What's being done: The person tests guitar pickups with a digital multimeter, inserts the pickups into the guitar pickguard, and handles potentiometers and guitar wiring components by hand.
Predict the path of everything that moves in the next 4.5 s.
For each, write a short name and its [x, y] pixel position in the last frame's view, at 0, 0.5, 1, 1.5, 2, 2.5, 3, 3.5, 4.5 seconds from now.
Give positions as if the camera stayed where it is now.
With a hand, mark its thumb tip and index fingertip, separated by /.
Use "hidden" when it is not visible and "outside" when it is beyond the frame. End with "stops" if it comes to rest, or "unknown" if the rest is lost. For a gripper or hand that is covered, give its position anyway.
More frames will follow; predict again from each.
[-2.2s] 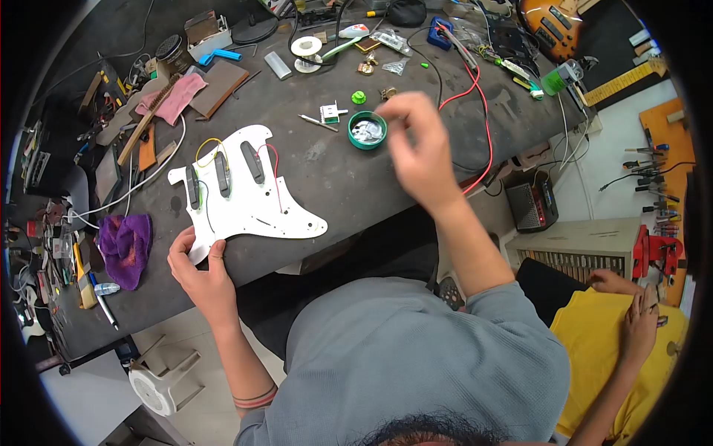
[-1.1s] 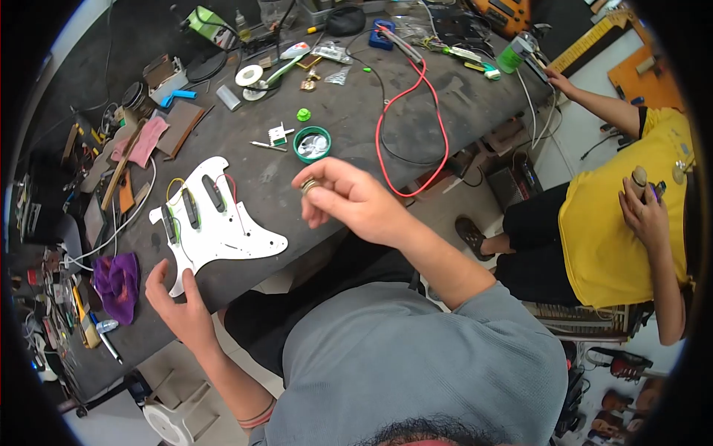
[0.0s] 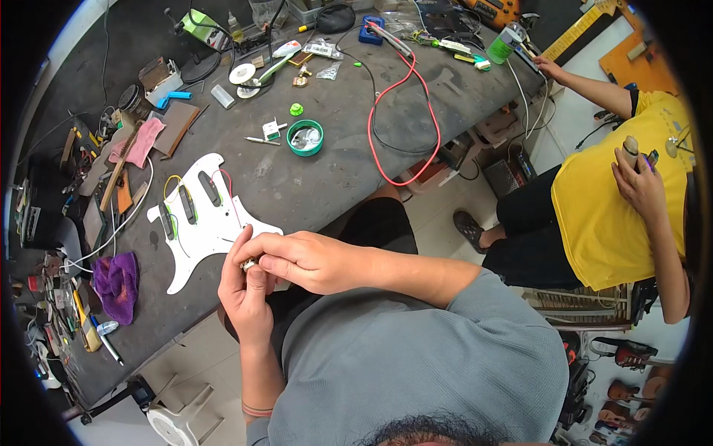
metal potentiometer with brass shaft: [250, 264] [224, 249] [227, 247] [185, 259] [186, 252] [191, 254] [214, 218] [217, 215] [222, 211]
left hand: [251, 260]/[248, 231] [227, 250]/[225, 222] [230, 249]/[237, 229] [193, 261]/[187, 245] [191, 257]/[180, 244] [200, 258]/[186, 240] [215, 227]/[209, 214] [217, 224]/[213, 221] [226, 221]/[220, 215]
right hand: [263, 267]/[239, 259] [262, 218]/[247, 218] [251, 228]/[242, 221] [245, 226]/[237, 222] [257, 182]/[250, 183] [259, 185]/[252, 187] [257, 180]/[253, 180] [257, 180]/[252, 181] [259, 195]/[259, 190]

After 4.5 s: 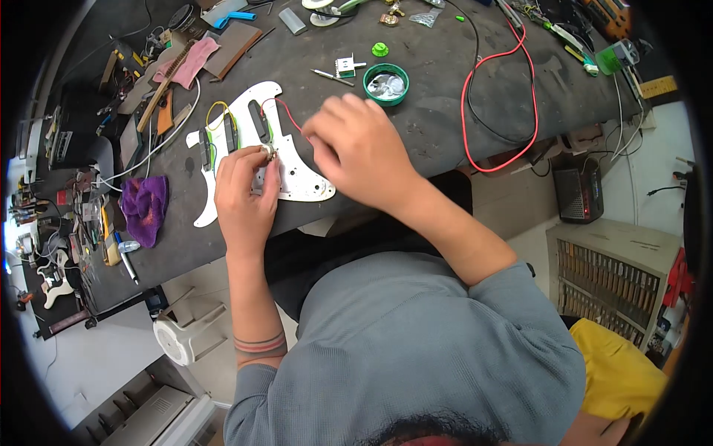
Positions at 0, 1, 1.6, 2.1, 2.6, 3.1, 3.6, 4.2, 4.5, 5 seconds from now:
metal potentiometer with brass shaft: [267, 152] [260, 160] [257, 163] [265, 167] [268, 166] [276, 160] [269, 167] stops
left hand: [271, 163]/[265, 155] [264, 172]/[260, 162] [259, 173]/[257, 162] [268, 175]/[261, 163] [253, 192]/[244, 177] [258, 186]/[255, 166] [255, 193]/[250, 178] [263, 445]/[271, 384] [383, 363]/[368, 319] [258, 210]/[254, 206]
right hand: [315, 142]/[317, 135] [306, 221]/[316, 191] [305, 224]/[315, 191] [310, 222]/[316, 193] [315, 218]/[313, 192] [314, 179]/[315, 178] [316, 172]/[313, 177] [315, 173]/[316, 177] [313, 173]/[315, 175] [294, 157]/[294, 149]

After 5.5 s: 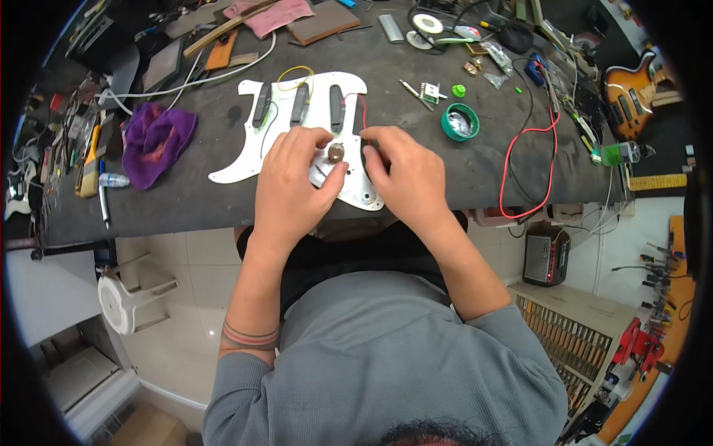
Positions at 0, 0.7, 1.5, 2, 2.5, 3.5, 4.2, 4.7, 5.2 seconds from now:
metal potentiometer with brass shaft: [335, 153] [300, 144] [312, 144] [369, 167] [377, 166] [372, 174] [369, 171] [367, 162] [370, 166]
left hand: [337, 164]/[326, 146] [310, 151]/[305, 130] [324, 165]/[314, 126] [382, 180]/[361, 159] [388, 180]/[372, 157] [391, 187]/[363, 170] [385, 177]/[369, 157] [370, 174]/[375, 143] [373, 179]/[378, 152]
right hand: [371, 151]/[369, 140] [371, 169]/[365, 151] [379, 160]/[376, 149] [391, 168]/[381, 159] [397, 160]/[386, 149] [386, 165]/[379, 162] [388, 166]/[381, 162] [383, 162]/[384, 159] [385, 161]/[386, 167]

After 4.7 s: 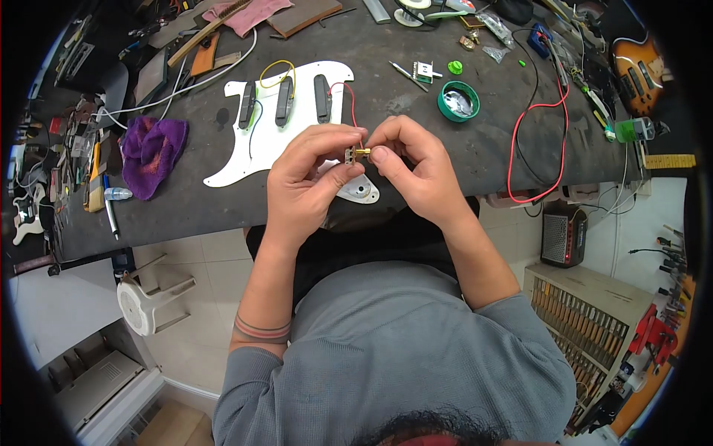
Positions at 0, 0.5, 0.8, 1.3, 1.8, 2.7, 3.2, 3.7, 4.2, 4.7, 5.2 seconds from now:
metal potentiometer with brass shaft: [354, 154] [358, 158] [357, 157] [356, 154] [352, 161] [406, 122] stops
metal potentiometer with brass shaft: [466, 43] [466, 43] [466, 43] [466, 43] [466, 43] [466, 42] [424, 157] [409, 193] [393, 202] [406, 204] [405, 210]
left hand: [357, 167]/[357, 134] [362, 172]/[363, 143] [363, 172]/[358, 144] [363, 172]/[355, 142] [362, 173]/[354, 146] [404, 135]/[411, 112] [433, 178]/[426, 147] [407, 208]/[422, 173] [400, 217]/[405, 179] [408, 221]/[410, 180] [406, 231]/[408, 190]
right hand: [371, 153]/[372, 149] [372, 152]/[375, 158] [372, 152]/[377, 156] [369, 161]/[373, 151] [369, 164]/[377, 160] [469, 38]/[470, 33] [447, 152]/[425, 139] [431, 172]/[413, 189] [410, 190]/[394, 195] [408, 205]/[390, 195] [402, 214]/[396, 210]

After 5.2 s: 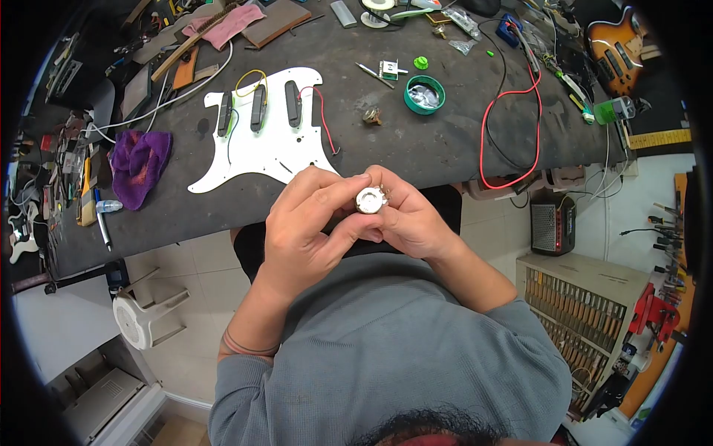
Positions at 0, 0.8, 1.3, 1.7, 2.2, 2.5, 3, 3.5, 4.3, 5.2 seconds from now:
metal potentiometer with brass shaft: [371, 200] [373, 201] [370, 202] [353, 182] [363, 144] [368, 142] [381, 134] [400, 125] stops
metal potentiometer with brass shaft: [439, 31] [439, 31] [439, 31] [439, 31] [445, 35] [449, 39] [395, 103] [377, 162] hidden [364, 111]
wiring harness with white pickups: [573, 86] [573, 86] [573, 86] [573, 86] [573, 86] [573, 86] [573, 86] [573, 86] [556, 71] [569, 49]
left hand: [373, 219]/[369, 178] [369, 217]/[376, 177] [376, 214]/[357, 198] [359, 196]/[336, 179] [354, 146]/[365, 126] [356, 146]/[368, 126] [381, 140]/[377, 106] [373, 169]/[374, 151] [372, 135]/[378, 128] [371, 140]/[383, 122]
right hand: [368, 203]/[362, 200] [372, 201]/[360, 201] [367, 210]/[355, 203] [469, 42]/[467, 35] [447, 32]/[450, 20] [448, 45]/[453, 34] [412, 116]/[403, 94] [395, 178]/[412, 164] [557, 39]/[554, 36] [603, 29]/[597, 22]

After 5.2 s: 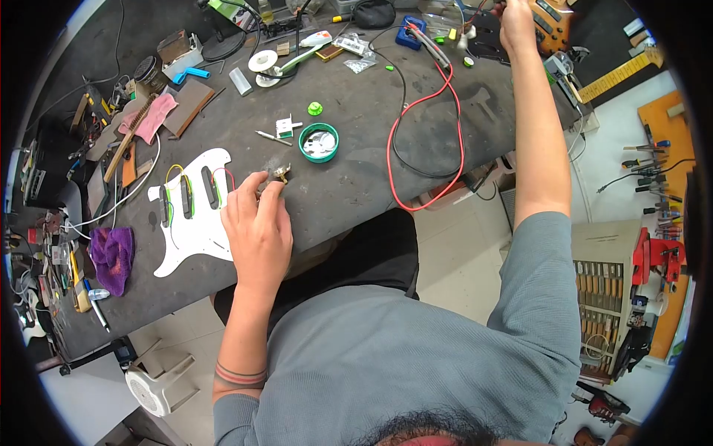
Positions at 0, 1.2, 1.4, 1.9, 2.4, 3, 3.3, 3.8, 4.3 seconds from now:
metal potentiometer with brass shaft: [269, 176] [252, 192] stops
round green lid with small parts: [319, 143] [326, 141] [311, 139] [270, 123] [258, 131] stops
pickup selector switch: [285, 128] [280, 129] [274, 128] [257, 125] [239, 123] stops
thin pointed metal rod: [273, 138] [265, 137] [263, 140] [258, 148] [253, 157] stops
wiring harness with white pickups: [477, 27] [442, 54] [413, 60] [375, 103] [352, 150] [362, 146] stops
left hand: [276, 205]/[278, 187] [331, 161]/[317, 116] [312, 156]/[302, 118] [272, 139]/[260, 102] [331, 212]/[328, 195] [342, 222]/[339, 210] [332, 212]/[335, 204] [326, 205]/[334, 194] [334, 204]/[336, 190]
right hand: outside outside outside [415, 84]/[399, 80] [364, 198]/[364, 188] [367, 192]/[383, 180] [365, 199]/[378, 181] [383, 176]/[379, 170] [379, 195]/[382, 182]

